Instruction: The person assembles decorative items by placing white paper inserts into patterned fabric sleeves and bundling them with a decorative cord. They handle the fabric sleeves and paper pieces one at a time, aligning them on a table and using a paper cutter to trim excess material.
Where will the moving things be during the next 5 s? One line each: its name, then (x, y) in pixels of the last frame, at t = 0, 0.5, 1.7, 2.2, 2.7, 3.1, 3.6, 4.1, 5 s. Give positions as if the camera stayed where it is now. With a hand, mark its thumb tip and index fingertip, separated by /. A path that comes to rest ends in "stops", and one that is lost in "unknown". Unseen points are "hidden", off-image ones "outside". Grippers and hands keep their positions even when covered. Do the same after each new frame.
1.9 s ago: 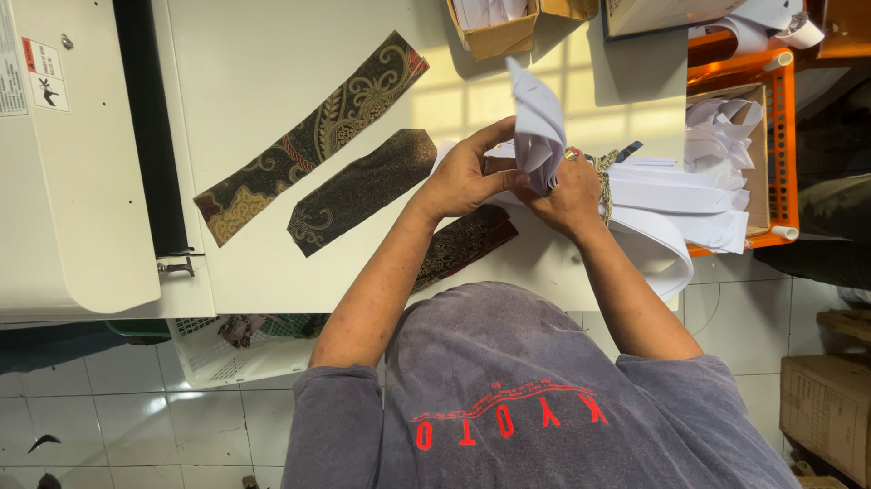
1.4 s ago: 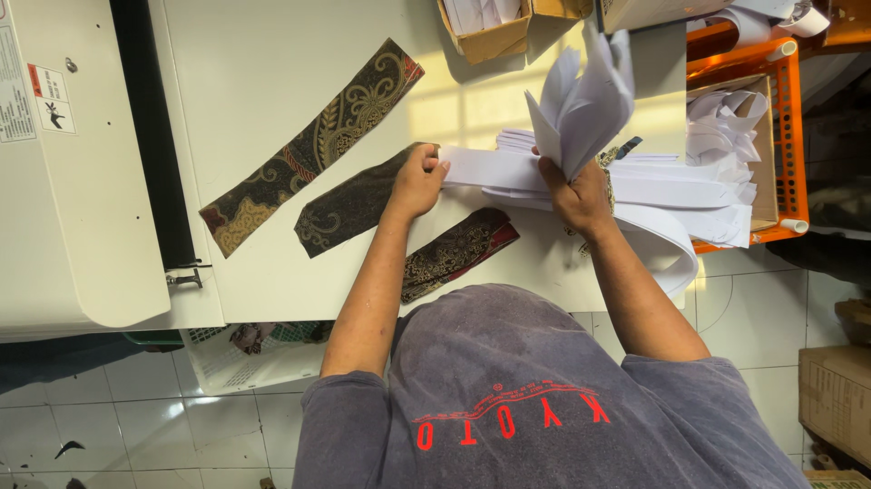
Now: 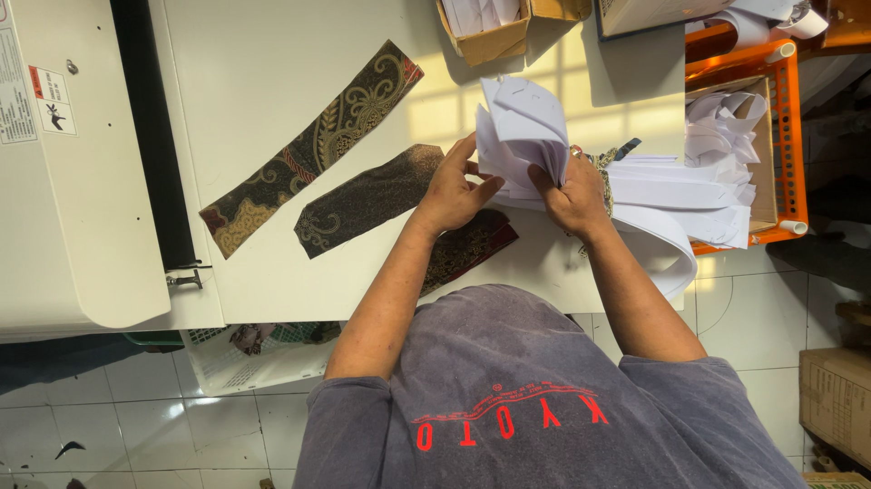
cord-tied bundle of white paper strips: (607, 187) (615, 188) (610, 180) (581, 183) (613, 179) (604, 198) (591, 196) (582, 194) (575, 210)
left hand: (500, 183)/(490, 130) (475, 161)/(481, 171) (422, 197)/(437, 205) (402, 205)/(413, 195) (416, 191)/(419, 176) (407, 202)/(411, 187) (389, 206)/(400, 193) (394, 201)/(402, 189) (378, 202)/(380, 186)
right hand: (531, 168)/(534, 155) (520, 186)/(535, 142) (565, 202)/(598, 157) (553, 216)/(582, 160) (599, 206)/(613, 157) (602, 224)/(607, 176) (595, 220)/(595, 176) (577, 221)/(586, 176) (629, 259)/(658, 236)

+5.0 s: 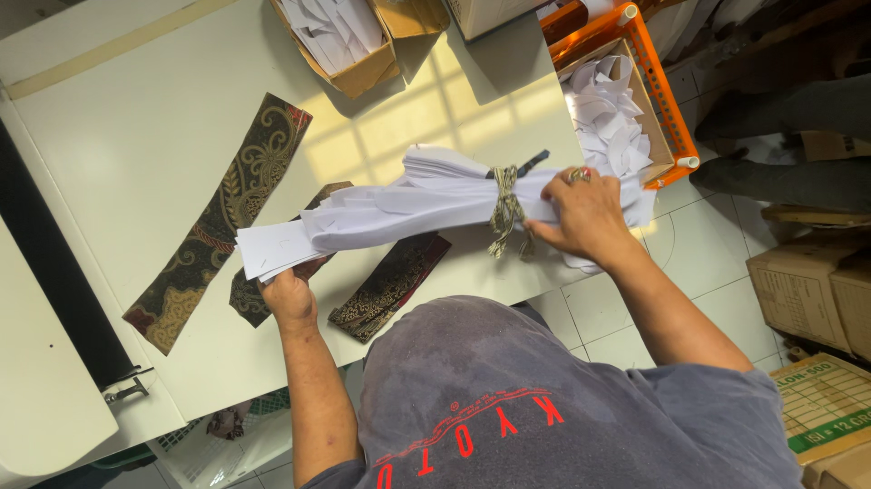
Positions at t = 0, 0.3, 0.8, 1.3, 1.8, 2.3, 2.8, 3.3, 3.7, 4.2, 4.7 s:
cord-tied bundle of white paper strips: (470, 198) (448, 225) (435, 230) (426, 250) (429, 249) (435, 236) (400, 281) (407, 279) (419, 278) (427, 281) (423, 256)
wide white paper strip with angled ends: hidden hidden hidden (198, 292) (183, 292) (94, 361) outside (260, 365) (275, 365) (272, 355) (272, 355)
left hand: (281, 249)/(279, 233) (262, 262)/(270, 249) (243, 263)/(256, 250) (223, 282)/(241, 270) (173, 295)/(200, 266) outside outside (152, 417)/(175, 405) (213, 379)/(163, 407) (379, 300)/(350, 270) (394, 268)/(369, 243)
right hand: (532, 228)/(550, 199) (514, 261)/(528, 232) (505, 277)/(512, 263) (498, 287)/(498, 258) (504, 266)/(510, 252) (512, 257)/(519, 227) (459, 300)/(464, 261) (403, 288)/(408, 276) (383, 279)/(387, 260) (396, 269)/(395, 264) (405, 248)/(404, 246)

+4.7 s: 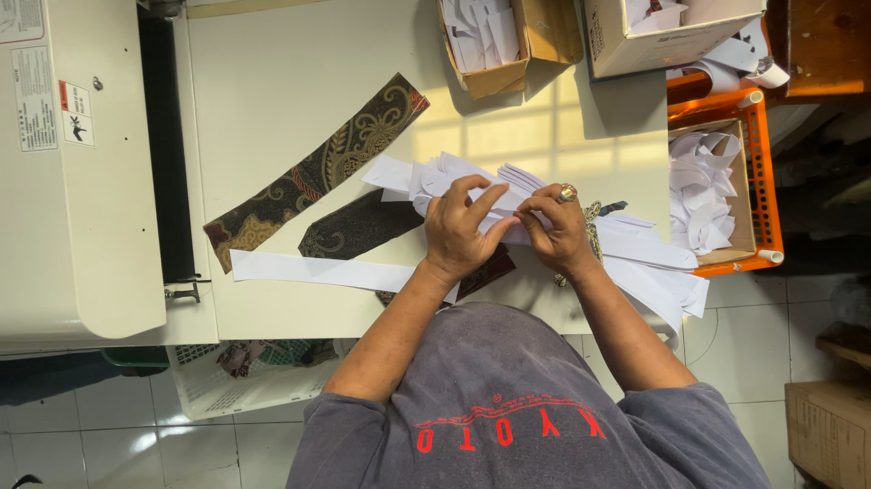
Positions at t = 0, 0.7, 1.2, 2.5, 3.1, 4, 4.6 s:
cord-tied bundle of white paper strips: (544, 224) (556, 222) (558, 224) (536, 237) (547, 236) (544, 243) (558, 238)
narrow white paper strip with rounded ends: hidden (512, 220) (524, 225) (327, 457) (381, 260) (371, 290) (397, 283)
left hand: (515, 224)/(501, 191) (488, 202)/(484, 209) (413, 192)/(416, 201) outside (277, 298)/(281, 300) (263, 286)/(264, 290) (394, 261)/(379, 244)
right hand: (522, 215)/(524, 211) (516, 238)/(531, 193) (529, 238)/(536, 191) (523, 251)/(536, 203) (531, 255)/(542, 207) (465, 319)/(460, 297) (527, 266)/(536, 195)

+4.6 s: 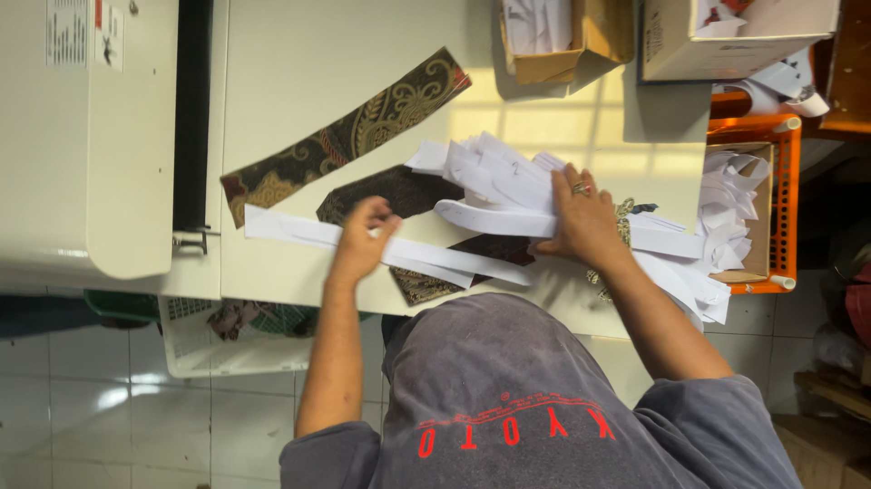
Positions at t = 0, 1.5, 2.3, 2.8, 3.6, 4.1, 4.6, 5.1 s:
cord-tied bundle of white paper strips: (578, 217) (597, 211) (617, 208) (594, 216) (599, 230) (617, 224) (622, 235) (617, 235)
left hand: (398, 224)/(385, 204) (542, 202)/(509, 168) (557, 203)/(532, 139) (575, 265)/(612, 205) (566, 273)/(599, 226) (591, 264)/(622, 219) (583, 264)/(617, 225) (579, 199)/(578, 181)
right hand: (538, 246)/(560, 171) (600, 147)/(577, 168) (685, 262)/(693, 260) (645, 318)/(655, 305) (648, 279)/(638, 259) (639, 263)/(643, 253) (711, 302)/(705, 294) (669, 303)/(680, 296)

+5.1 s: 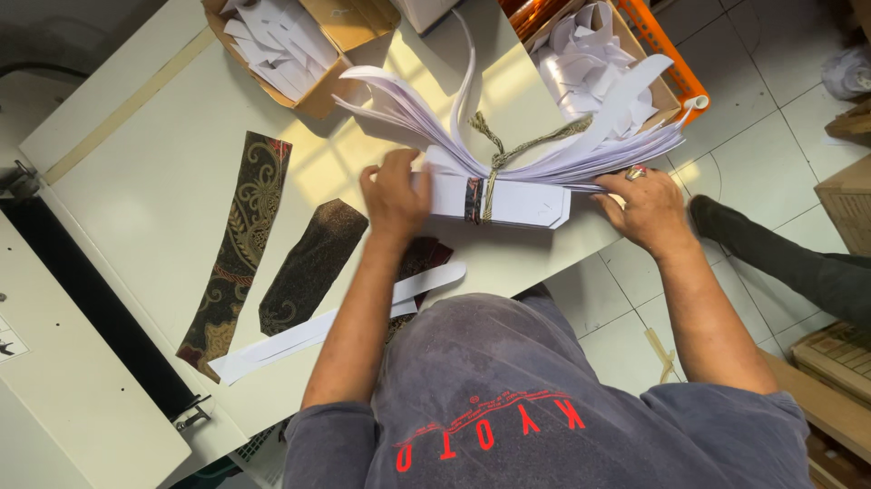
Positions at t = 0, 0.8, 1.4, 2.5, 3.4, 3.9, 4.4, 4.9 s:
cord-tied bundle of white paper strips: (490, 179) (489, 193) (482, 189) (462, 158) (427, 173) (424, 172) (422, 187) (412, 203)
left hand: (434, 171)/(424, 152) (455, 194)/(453, 175) (459, 198)/(453, 167) (440, 185)/(430, 166) (399, 188)/(376, 169) (386, 185)/(364, 161) (347, 201)/(339, 166) (331, 242)/(302, 202)
right hand: (597, 198)/(601, 184) (598, 193)/(589, 188) (576, 198)/(567, 185) (448, 218)/(440, 151) (447, 226)/(443, 167) (454, 223)/(451, 156) (456, 229)/(442, 157) (450, 231)/(443, 163)

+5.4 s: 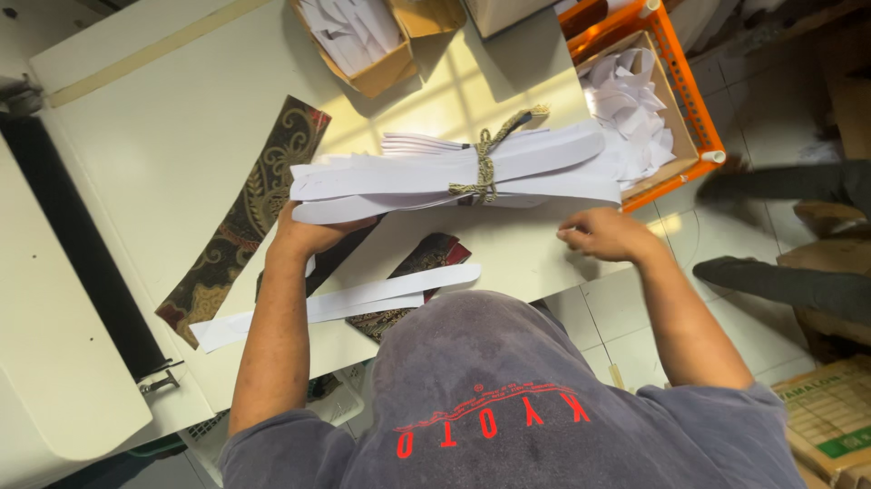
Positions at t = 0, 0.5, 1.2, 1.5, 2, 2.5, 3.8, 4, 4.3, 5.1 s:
cord-tied bundle of white paper strips: (465, 171) (484, 167) (453, 169) (468, 169) (452, 170) (457, 172) (520, 176) (526, 174) (515, 170) (512, 183)
left hand: (376, 216)/(356, 190) (384, 225)/(362, 193) (377, 237)/(362, 208) (390, 227)/(380, 203) (405, 214)/(390, 185) (407, 232)/(400, 183) (438, 224)/(436, 187) (441, 223)/(427, 174) (436, 227)/(433, 197) (337, 264)/(309, 243)
right hand: (563, 230)/(568, 231) (557, 155)/(557, 141) (508, 143)/(505, 133) (510, 129)/(508, 114) (492, 125)/(489, 107) (491, 150)/(489, 130) (664, 109)/(674, 84) (700, 96)/(717, 75) (657, 139)/(670, 119) (506, 235)/(490, 172)

